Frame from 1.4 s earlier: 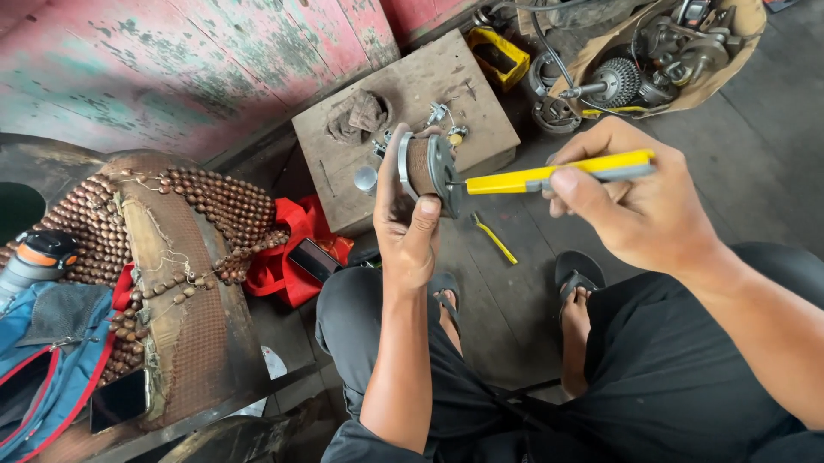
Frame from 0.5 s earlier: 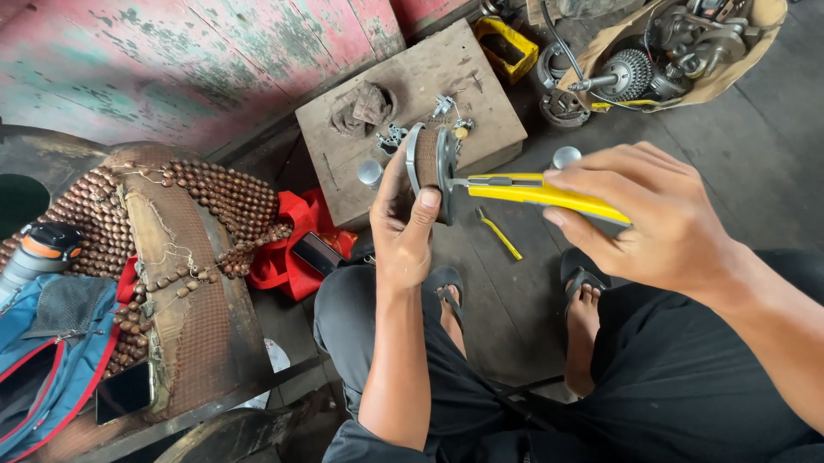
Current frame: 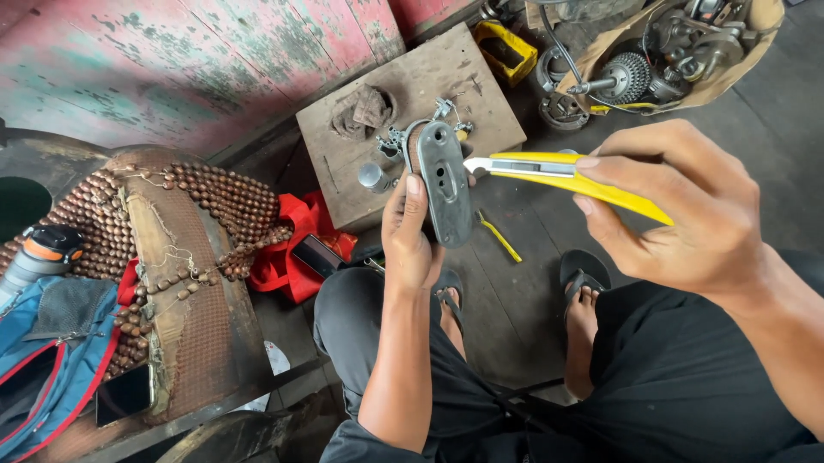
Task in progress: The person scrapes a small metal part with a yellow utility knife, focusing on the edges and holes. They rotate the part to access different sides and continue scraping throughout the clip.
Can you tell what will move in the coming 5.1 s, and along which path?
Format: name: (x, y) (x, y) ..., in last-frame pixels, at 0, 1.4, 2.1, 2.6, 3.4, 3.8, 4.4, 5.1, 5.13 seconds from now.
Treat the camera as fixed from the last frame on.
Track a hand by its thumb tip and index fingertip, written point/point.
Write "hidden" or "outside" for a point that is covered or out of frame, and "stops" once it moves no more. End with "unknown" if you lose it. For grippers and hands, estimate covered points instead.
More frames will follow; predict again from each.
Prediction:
oval metal air filter: (440, 180) (444, 182) (446, 179) (451, 181) (459, 196) (449, 186) (463, 204) stops
yellow and grey utility knife: (566, 174) (554, 177) (563, 195) (569, 190) (566, 155) (576, 178) (589, 157) (586, 192) (583, 198)
left hand: (414, 181)/(450, 156) (435, 193)/(430, 144) (445, 196)/(422, 143) (447, 200)/(423, 144) (431, 195)/(463, 155) (441, 198)/(432, 148) (452, 211)/(449, 152) (470, 229)/(462, 168) (469, 229)/(460, 167)
right hand: (584, 187)/(587, 164) (568, 185)/(564, 168) (569, 212)/(574, 180) (570, 206)/(579, 177) (588, 172)/(595, 149) (580, 191)/(596, 168) (608, 172)/(619, 145) (603, 211)/(600, 177) (601, 213)/(592, 186)

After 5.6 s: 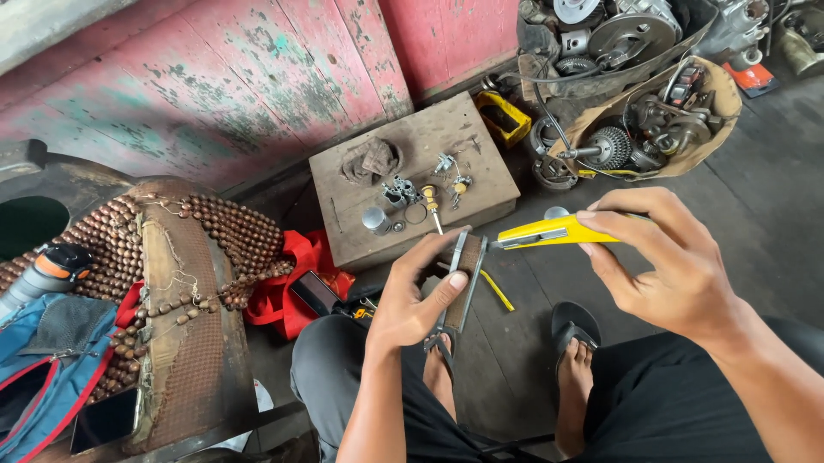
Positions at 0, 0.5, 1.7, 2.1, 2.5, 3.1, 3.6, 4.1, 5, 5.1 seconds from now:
oval metal air filter: (462, 273) (459, 259) (506, 268) (545, 278) (559, 275) (559, 274) (556, 278) (544, 269) (539, 265) (531, 263)
yellow and grey utility knife: (573, 229) (563, 235) (556, 200) (620, 209) (614, 196) (599, 200) (612, 185) (607, 191) (585, 195) (575, 202)
left hand: (463, 273)/(467, 232) (455, 266)/(458, 218) (475, 235)/(532, 239) (516, 239)/(573, 251) (532, 238)/(581, 251) (536, 234)/(582, 247) (537, 237)/(581, 251) (521, 231)/(569, 237) (514, 230)/(559, 238) (505, 228)/(554, 233)
right hand: (587, 239)/(588, 218) (580, 251)/(572, 220) (540, 217)/(582, 171) (582, 205)/(622, 188) (658, 214)/(580, 179) (582, 211)/(598, 185) (649, 200)/(607, 155) (624, 186)/(603, 160) (593, 198)/(599, 162) (596, 208)/(584, 160)

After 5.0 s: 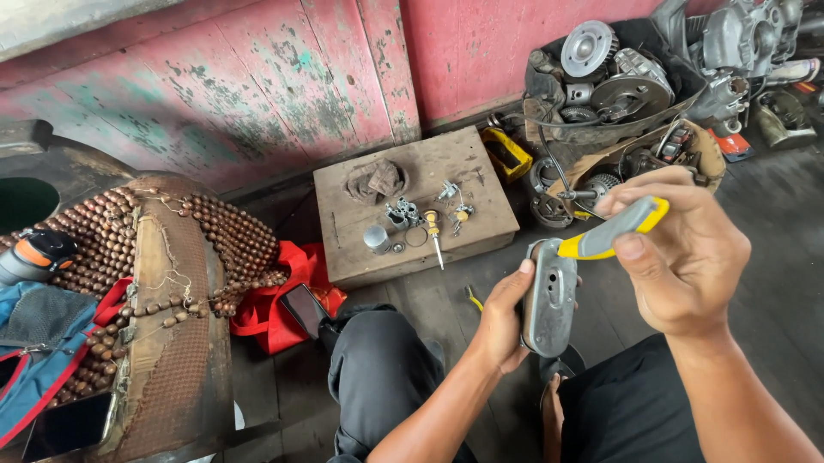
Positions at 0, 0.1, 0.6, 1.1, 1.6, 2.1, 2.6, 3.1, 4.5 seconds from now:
oval metal air filter: (550, 296) (543, 293) (534, 286) (539, 287) (537, 287) (547, 293) (538, 291) (534, 289) (501, 270)
yellow and grey utility knife: (613, 231) (604, 237) (602, 228) (608, 238) (610, 235) (631, 246) (619, 234) (623, 220) (601, 237)
left hand: (528, 260)/(570, 271) (520, 257)/(565, 266) (510, 251)/(554, 252) (515, 252)/(558, 259) (513, 252)/(558, 254) (525, 255)/(567, 265) (516, 254)/(561, 261) (511, 252)/(560, 258) (477, 242)/(520, 240)
right hand: (622, 234)/(628, 202) (625, 244)/(614, 199) (640, 238)/(650, 193) (624, 252)/(655, 208) (623, 250)/(662, 203) (615, 260)/(652, 221) (592, 256)/(625, 210) (606, 238)/(632, 176) (576, 252)/(599, 222)

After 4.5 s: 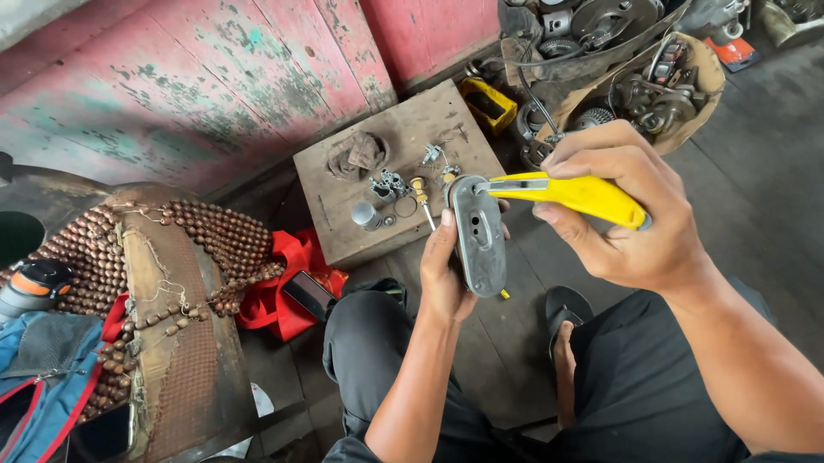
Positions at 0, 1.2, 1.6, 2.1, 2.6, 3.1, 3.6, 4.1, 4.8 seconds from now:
oval metal air filter: (478, 235) (460, 216) (452, 208) (455, 216) (452, 220) (457, 221) (459, 217) (425, 217) (433, 221)
yellow and grey utility knife: (564, 190) (574, 190) (575, 205) (578, 226) (567, 235) (573, 245) (578, 233) (557, 243) (526, 258)
left hand: (447, 210)/(495, 200) (448, 220)/(447, 175) (449, 226)/(441, 170) (449, 238)/(448, 179) (445, 238)/(446, 183) (451, 243)/(449, 183) (455, 239)/(451, 179) (393, 219)/(417, 182) (404, 220)/(433, 182)
right hand: (540, 209)/(559, 173) (556, 199)/(566, 180) (564, 220)/(560, 201) (566, 241)/(556, 211) (556, 256)/(553, 221) (558, 260)/(552, 226) (555, 250)/(557, 236) (547, 259)/(542, 223) (520, 266)/(506, 249)

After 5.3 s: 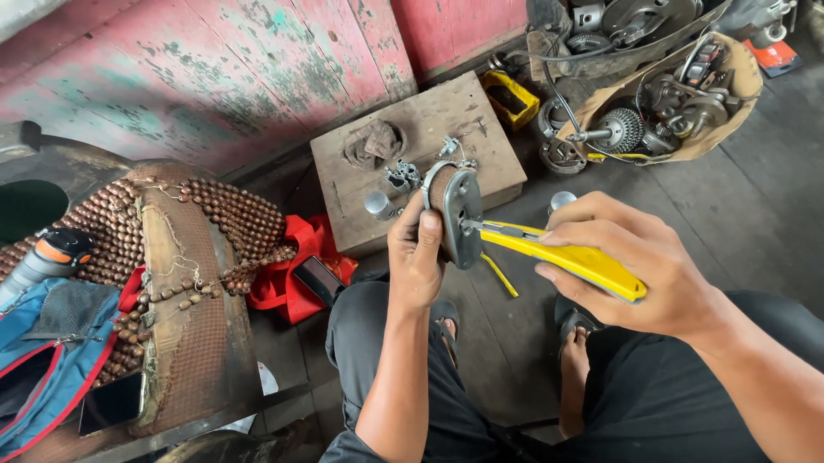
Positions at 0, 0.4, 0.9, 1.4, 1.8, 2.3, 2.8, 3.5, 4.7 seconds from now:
oval metal air filter: (455, 213) (455, 208) (457, 205) (455, 205) (452, 204) (463, 208) (466, 208) (471, 208) (474, 206)
yellow and grey utility knife: (558, 252) (566, 246) (564, 243) (563, 231) (561, 225) (565, 229) (564, 229) (567, 238) (570, 223)
left hand: (430, 215)/(452, 183) (442, 221)/(439, 173) (447, 222)/(445, 169) (446, 220)/(442, 167) (442, 223)/(438, 169) (451, 233)/(450, 173) (454, 232)/(453, 175) (460, 234)/(458, 175) (463, 225)/(461, 174)
right hand: (546, 276)/(545, 241) (552, 260)/(558, 236) (553, 254)/(554, 233) (559, 252)/(565, 217) (559, 245)/(563, 216) (560, 246)/(552, 211) (559, 244)/(557, 217) (560, 248)/(558, 220) (568, 239)/(564, 218)

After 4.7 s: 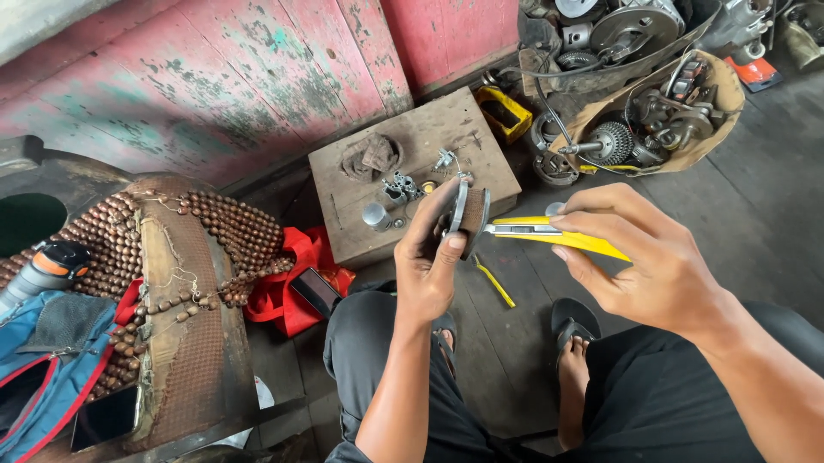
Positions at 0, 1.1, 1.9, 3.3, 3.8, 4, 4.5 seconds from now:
oval metal air filter: (469, 216) (515, 248) (517, 247) (510, 245) stops
yellow and grey utility knife: (561, 231) (580, 228) (571, 230) (570, 228) (570, 228) (565, 231) (564, 234)
left hand: (459, 234)/(456, 185) (488, 222)/(518, 205) (489, 221)/(523, 217) (480, 219)/(521, 213) (482, 218)/(525, 214) stops
right hand: (560, 247)/(556, 226) (555, 249)/(582, 200) (552, 251)/(565, 201) (553, 247)/(581, 201) (552, 246)/(567, 198) (545, 252)/(580, 204) (554, 252)/(566, 206)

